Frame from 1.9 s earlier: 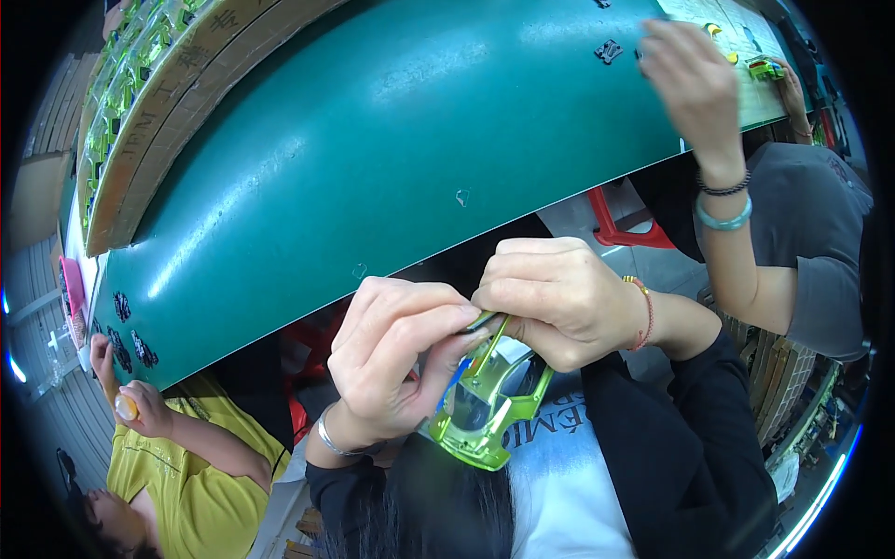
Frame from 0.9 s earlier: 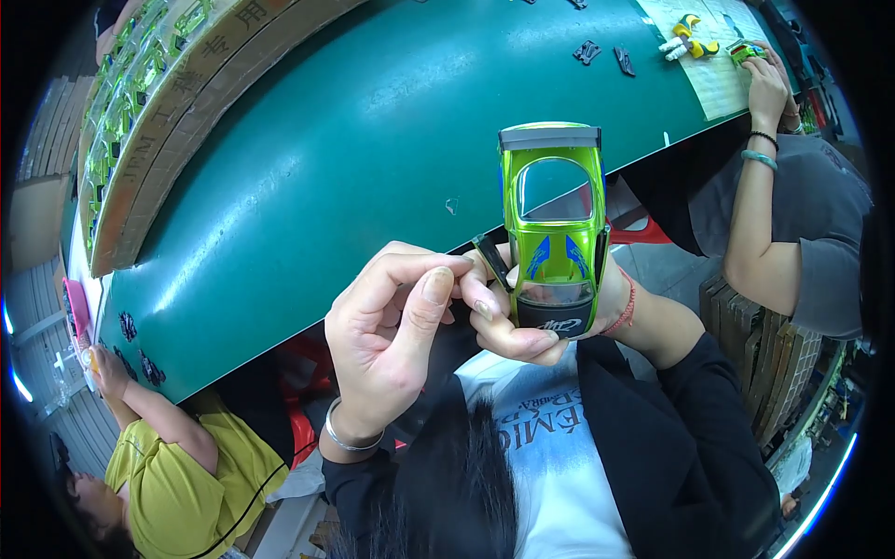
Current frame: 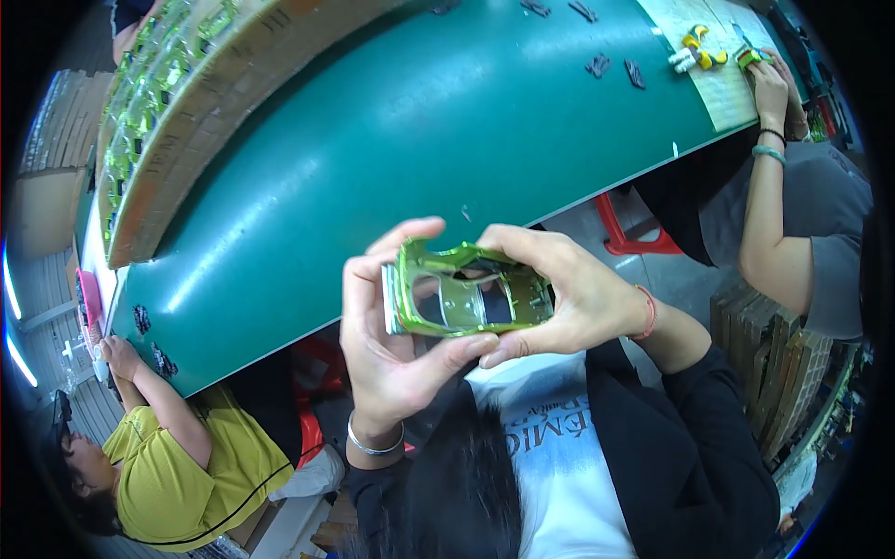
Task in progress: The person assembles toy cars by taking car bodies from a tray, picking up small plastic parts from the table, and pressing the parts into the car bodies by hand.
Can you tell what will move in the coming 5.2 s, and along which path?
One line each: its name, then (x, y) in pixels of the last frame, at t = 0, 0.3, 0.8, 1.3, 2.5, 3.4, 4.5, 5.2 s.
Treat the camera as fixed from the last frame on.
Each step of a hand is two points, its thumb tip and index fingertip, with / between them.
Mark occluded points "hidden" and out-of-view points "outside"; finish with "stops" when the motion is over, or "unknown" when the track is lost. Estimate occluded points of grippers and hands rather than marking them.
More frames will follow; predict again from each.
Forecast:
green toy car body: (468, 289) (447, 282) outside outside hidden hidden hidden hidden
green toy car body: hidden hidden hidden hidden hidden (520, 203) (462, 208) (462, 202)
small black plastic part: (598, 66) (598, 66) (598, 66) (598, 66) (598, 66) (609, 67) (436, 219) (474, 233)
left hand: (495, 344)/(410, 246) (438, 337)/(399, 323) outside outside unknown
right hand: (493, 380)/(475, 279) (486, 329)/(451, 219) (469, 191)/(460, 150) (472, 190)/(462, 159) (471, 187)/(464, 155) (538, 242)/(550, 211) (490, 245)/(480, 218) (488, 235)/(475, 227)

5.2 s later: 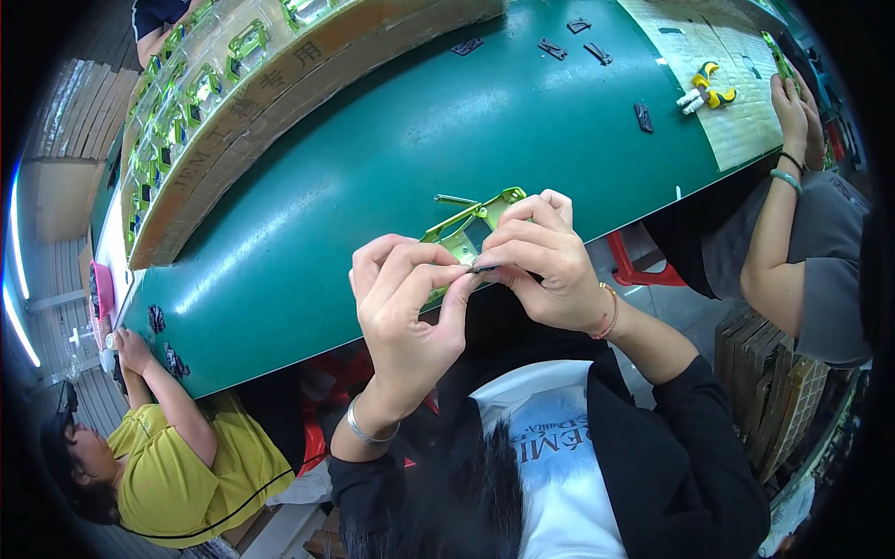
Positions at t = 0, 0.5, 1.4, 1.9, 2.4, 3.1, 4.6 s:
green toy car body: (473, 240) (468, 246) (473, 257) (470, 252) stops
small black plastic part: (482, 268) (420, 255) (471, 308) (476, 288) (484, 301) (490, 313) (476, 295)
left hand: (462, 282)/(459, 273) (414, 267)/(409, 246) (441, 315)/(452, 305) (448, 302)/(456, 291) (451, 311)/(462, 303) (461, 323)/(469, 318) (454, 308)/(458, 303)
right hand: (495, 271)/(484, 265) (492, 273)/(490, 262) (520, 278)/(505, 270) (511, 275)/(500, 266) (514, 273)/(498, 270) (512, 276)/(502, 268) (512, 270)/(493, 266)

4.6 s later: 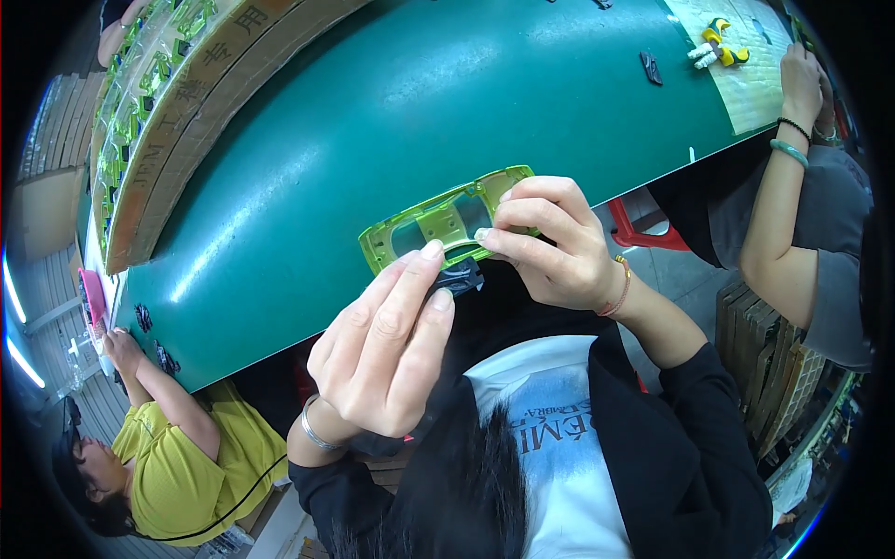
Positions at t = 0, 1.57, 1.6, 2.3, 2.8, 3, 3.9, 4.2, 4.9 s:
green toy car body: (447, 224) (470, 219) (471, 218) (471, 218) (476, 213) (448, 228) (447, 221) (441, 227) (465, 223)
small black plastic part: (457, 278) (320, 340) (320, 341) (282, 302) (277, 283) (271, 289) stops
small black plastic part: outside outside outside outside outside outside outside (533, 17) (455, 212)
left hand: (433, 294)/(435, 290) (316, 350)/(308, 351) (316, 350)/(307, 352) (280, 322)/(276, 320) (282, 316)/(270, 306) (297, 288)/(286, 276) (520, 6)/outside (522, 23)/(516, 10) (435, 232)/(429, 217)
right hand: (502, 241)/(479, 239) (522, 227)/(492, 222) (522, 226)/(493, 221) (523, 227)/(491, 222) (524, 227)/(500, 221) (513, 241)/(485, 237) (506, 250)/(491, 231) (501, 252)/(480, 238) (509, 254)/(499, 239)

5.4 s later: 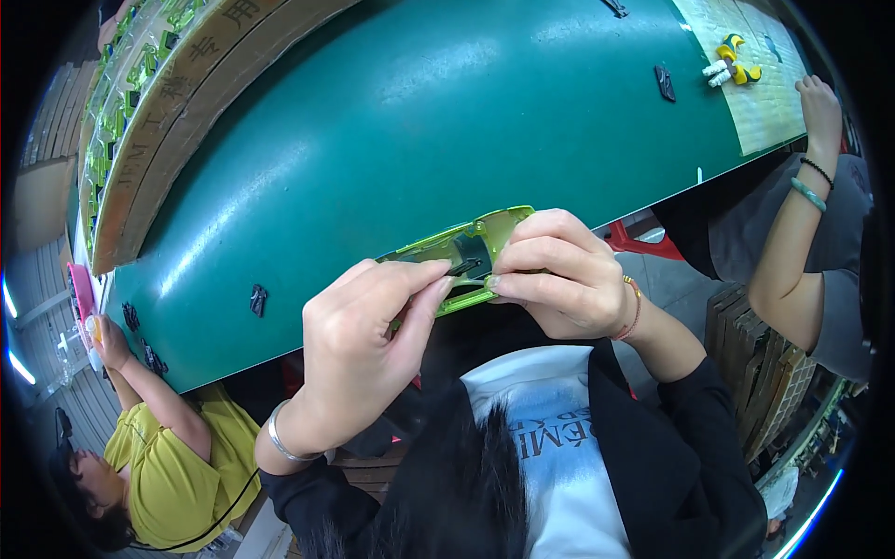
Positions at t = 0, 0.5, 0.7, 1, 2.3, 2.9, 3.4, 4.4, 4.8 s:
green toy car body: (459, 259) (449, 261) (449, 262) (453, 263) (452, 270) (452, 272) (450, 260) (447, 276) (449, 277)
small black plastic part: (464, 267) (473, 282) (464, 277) (468, 282) (470, 282) (467, 283) (459, 278) (463, 289) (464, 290)
left hand: (441, 290)/(439, 276) (438, 303)/(452, 284) (427, 308)/(444, 279) (424, 314)/(441, 284) (436, 327)/(450, 290) (430, 315)/(442, 282) (429, 292)/(437, 275) (424, 335)/(436, 295) (426, 326)/(437, 296)

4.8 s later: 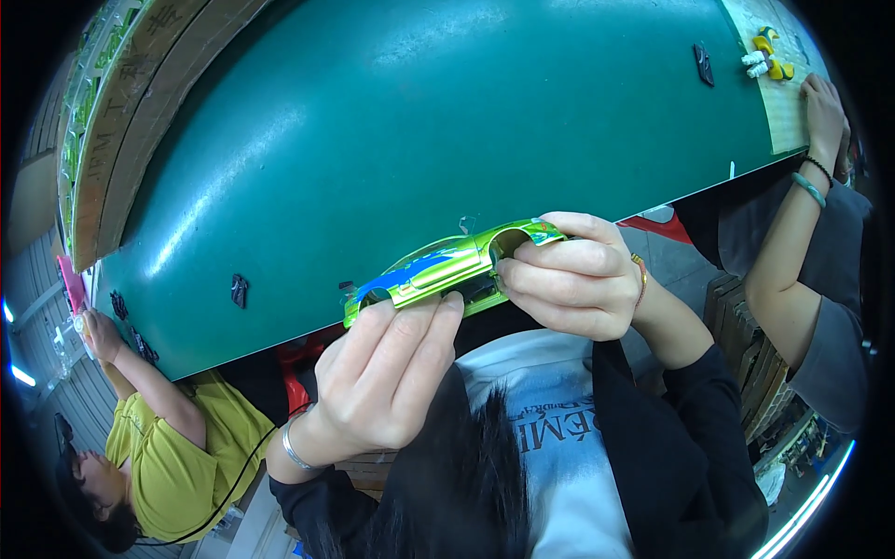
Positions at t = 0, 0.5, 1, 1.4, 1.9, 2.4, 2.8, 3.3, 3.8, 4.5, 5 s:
green toy car body: (453, 268) (448, 262) (446, 250) (452, 250) (436, 260) (445, 254) (445, 249) (443, 252) (441, 249) (465, 243) (464, 244)
small black plastic part: (473, 289) (457, 295) (473, 287) (487, 279) (462, 203) (431, 220) (428, 216) (428, 219) (425, 216) (443, 210) (450, 211)
left hand: (427, 325)/(441, 294) (423, 330)/(432, 306) (396, 304)/(407, 278) (455, 315)/(469, 303) (397, 277)/(392, 277) (400, 249)/(391, 251) (395, 239)/(391, 245) (409, 248)/(394, 251) (401, 242)/(389, 245) (415, 229)/(409, 245) (420, 227)/(423, 244)
right hand: (516, 292)/(511, 292) (514, 289)/(513, 284) (497, 316)/(514, 272) (504, 286)/(505, 264) (492, 203)/(463, 192) (459, 193)/(448, 192) (454, 195)/(445, 191) (456, 196)/(442, 195) (459, 193)/(440, 194) (468, 209)/(455, 206) (461, 207)/(460, 202)

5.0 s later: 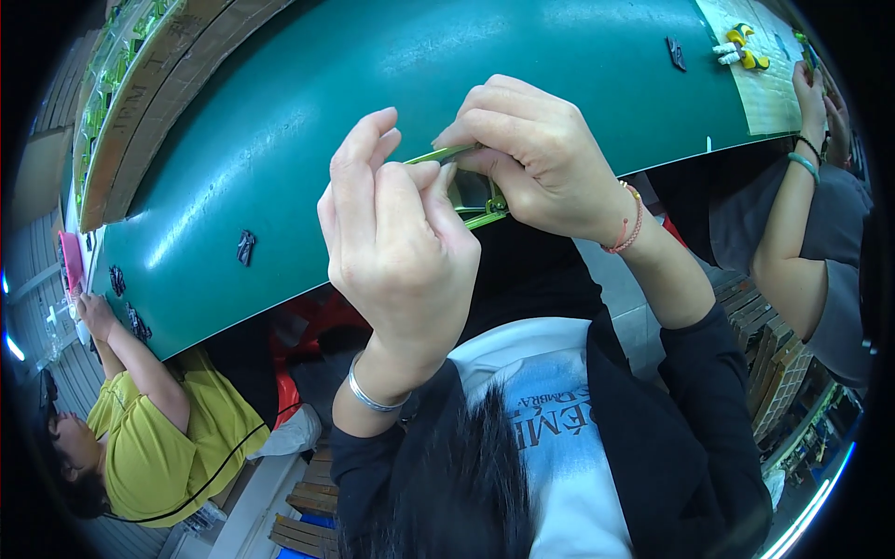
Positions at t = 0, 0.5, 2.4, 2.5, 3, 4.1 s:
left hand: (422, 172)/(425, 180) (431, 173)/(428, 185) (422, 163)/(424, 150) (431, 161)/(430, 146) (427, 159)/(425, 153) (433, 171)/(437, 169)
right hand: (460, 159)/(459, 151) (471, 155)/(453, 150) (475, 153)/(469, 147) (481, 150)/(467, 143) (484, 150)/(476, 145) (462, 178)/(475, 170)

